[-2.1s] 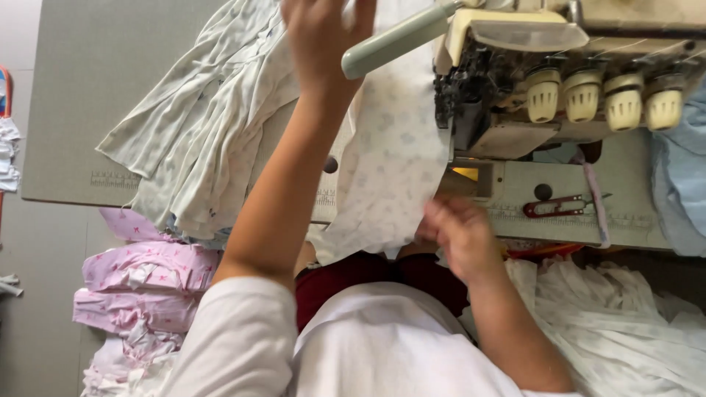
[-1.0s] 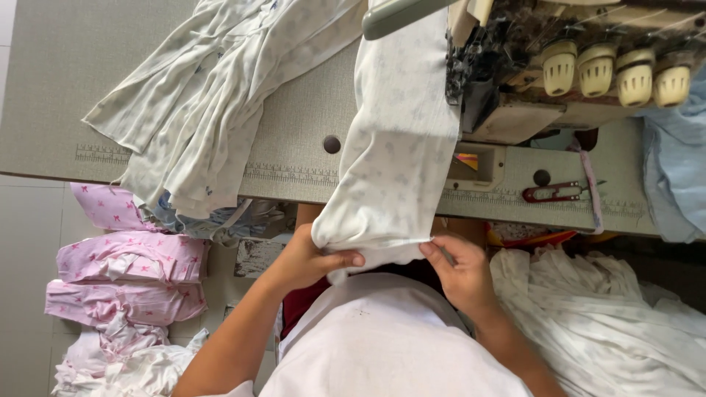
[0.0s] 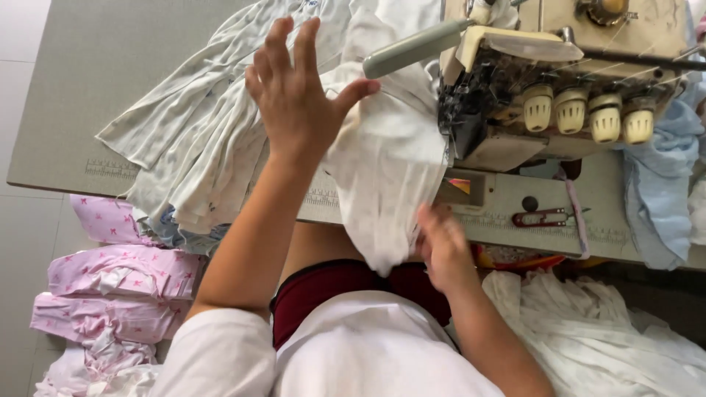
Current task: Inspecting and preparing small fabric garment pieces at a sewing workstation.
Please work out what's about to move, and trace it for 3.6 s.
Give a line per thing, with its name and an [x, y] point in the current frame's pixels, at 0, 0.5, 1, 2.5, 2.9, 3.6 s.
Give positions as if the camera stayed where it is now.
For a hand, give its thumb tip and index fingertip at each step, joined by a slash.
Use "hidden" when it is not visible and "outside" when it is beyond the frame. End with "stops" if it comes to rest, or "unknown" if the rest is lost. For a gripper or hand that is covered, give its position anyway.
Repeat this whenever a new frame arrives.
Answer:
white floral-print garment piece: [392, 149] [392, 193] [390, 271] [382, 301] [384, 265] [393, 141]
left hand: [379, 87]/[320, 38] [366, 308]/[363, 295] [327, 340]/[321, 329] [358, 314]/[340, 263] [370, 293]/[343, 256] [372, 95]/[335, 54]
right hand: [422, 213]/[411, 219] [397, 309]/[387, 321] [405, 381]/[409, 366] outside outside [422, 272]/[428, 245]

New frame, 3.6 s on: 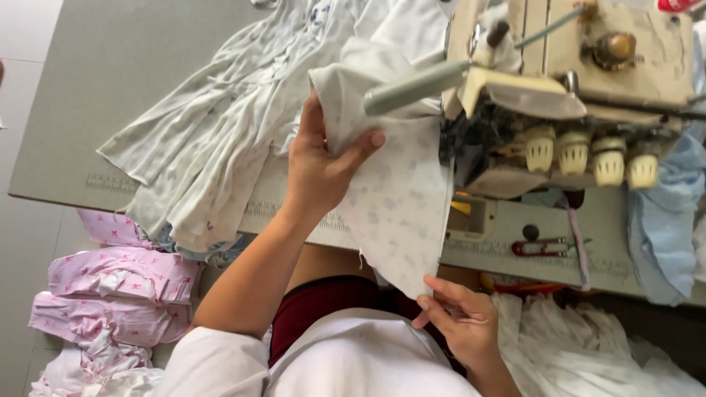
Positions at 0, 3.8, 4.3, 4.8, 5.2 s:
white fabric panel with blue flowers: hidden hidden [336, 14] outside [298, 216]
left hand: [377, 136]/[342, 93] [334, 238]/[341, 224] outside outside [372, 317]/[362, 301]

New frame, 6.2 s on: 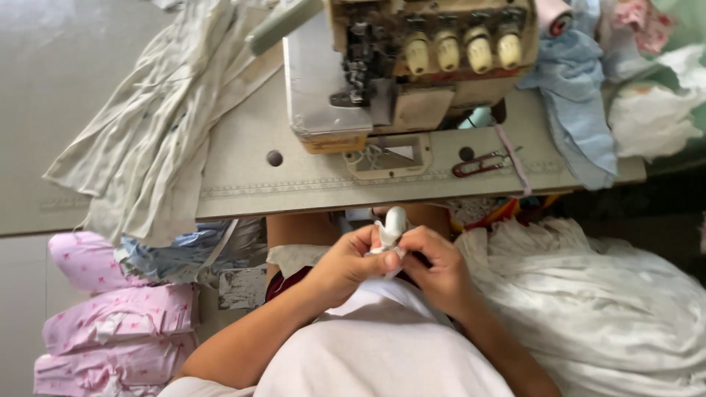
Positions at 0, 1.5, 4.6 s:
white fabric panel with blue flowers: [386, 243] [308, 195] [292, 174]
left hand: [405, 259]/[380, 254] [365, 134]/[377, 102] outside
right hand: [393, 256]/[398, 251] [354, 253]/[355, 247] [417, 214]/[410, 217]

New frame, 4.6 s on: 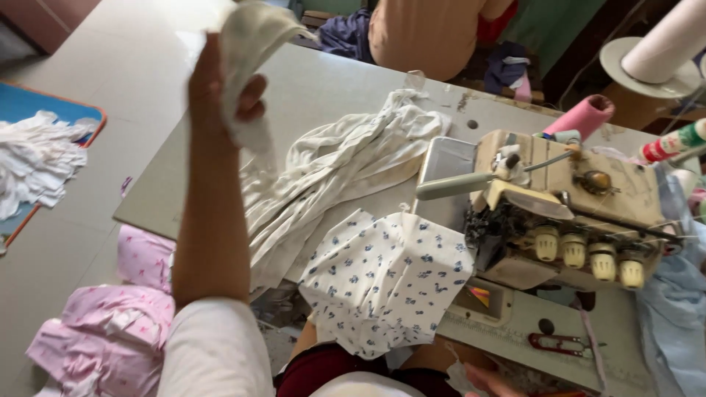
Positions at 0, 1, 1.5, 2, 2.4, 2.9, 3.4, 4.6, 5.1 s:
white fabric panel with blue flowers: [384, 278] [384, 278] [384, 278] [384, 278] [384, 278] [384, 278] hidden hidden [434, 357]
white fabric panel with faint print: [252, 72] outside outside outside [364, 323] [396, 312] [412, 297] [411, 279] [401, 269]
left hand: [211, 35]/[241, 42] [355, 396]/[360, 393] outside [83, 368]/[89, 369] [322, 219]/[318, 186] [466, 278]/[466, 274] [471, 245]/[470, 236] [455, 253]/[459, 245] [423, 357]/[417, 353]
right hand: [481, 367]/[470, 364] outside outside outside [495, 306]/[490, 285] [403, 363]/[401, 342] [432, 350]/[446, 319] [432, 349]/[434, 335] [439, 367]/[442, 364]

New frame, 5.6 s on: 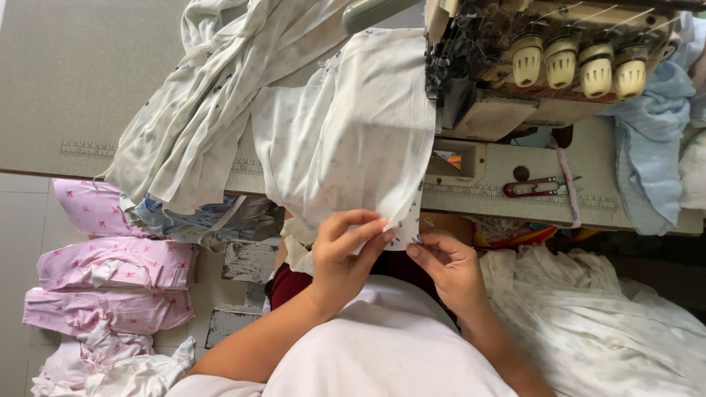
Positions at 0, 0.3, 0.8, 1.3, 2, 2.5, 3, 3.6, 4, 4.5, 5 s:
white fabric panel with blue flowers: [406, 226] hidden hidden hidden [310, 218] outside [98, 384] [401, 132] [406, 123] [413, 113] hidden
white fabric panel with faint print: [353, 138] [351, 140] [344, 148] [326, 100] [356, 199] [394, 316] [240, 240] [282, 157] [303, 154] [309, 155] [335, 157]
left hand: [389, 231]/[384, 225] [392, 250]/[393, 250] [354, 220]/[378, 205] [383, 130]/[395, 104] [356, 221]/[352, 170] [389, 282]/[431, 260] outside [400, 119]/[404, 115] [418, 88]/[413, 86] [404, 157]/[401, 148] [440, 93]/[434, 78]
right hand: [411, 248]/[413, 245] [404, 250]/[402, 249] [418, 258]/[415, 263] [431, 160]/[423, 174] [483, 148]/[461, 156] unknown

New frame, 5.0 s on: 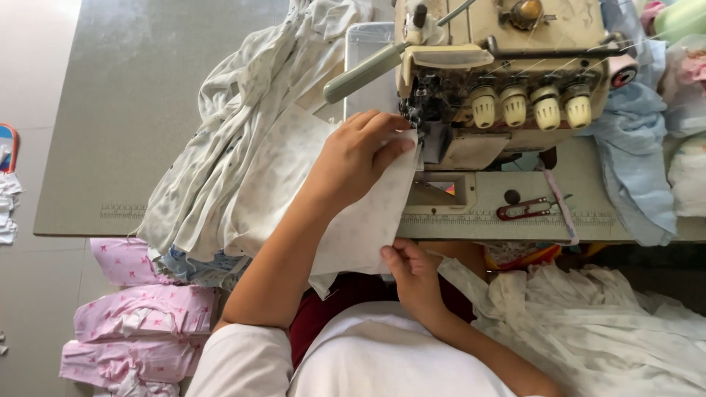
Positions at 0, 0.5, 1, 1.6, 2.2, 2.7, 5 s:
white fabric panel with faint print: [331, 198] [335, 193] [331, 190] [342, 178] [336, 182] [325, 163] [263, 341]
left hand: [410, 140]/[404, 128] [397, 127]/[398, 123] [389, 124]/[391, 116] [377, 105]/[373, 97] [370, 255]/[386, 236] [371, 220]/[393, 208] [263, 303]/[259, 285]
right hand: [389, 249]/[381, 250] [393, 248]/[390, 250] [406, 260]/[402, 258] [406, 236]/[405, 227] [411, 262]/[410, 250] [410, 216]/[412, 196] unknown

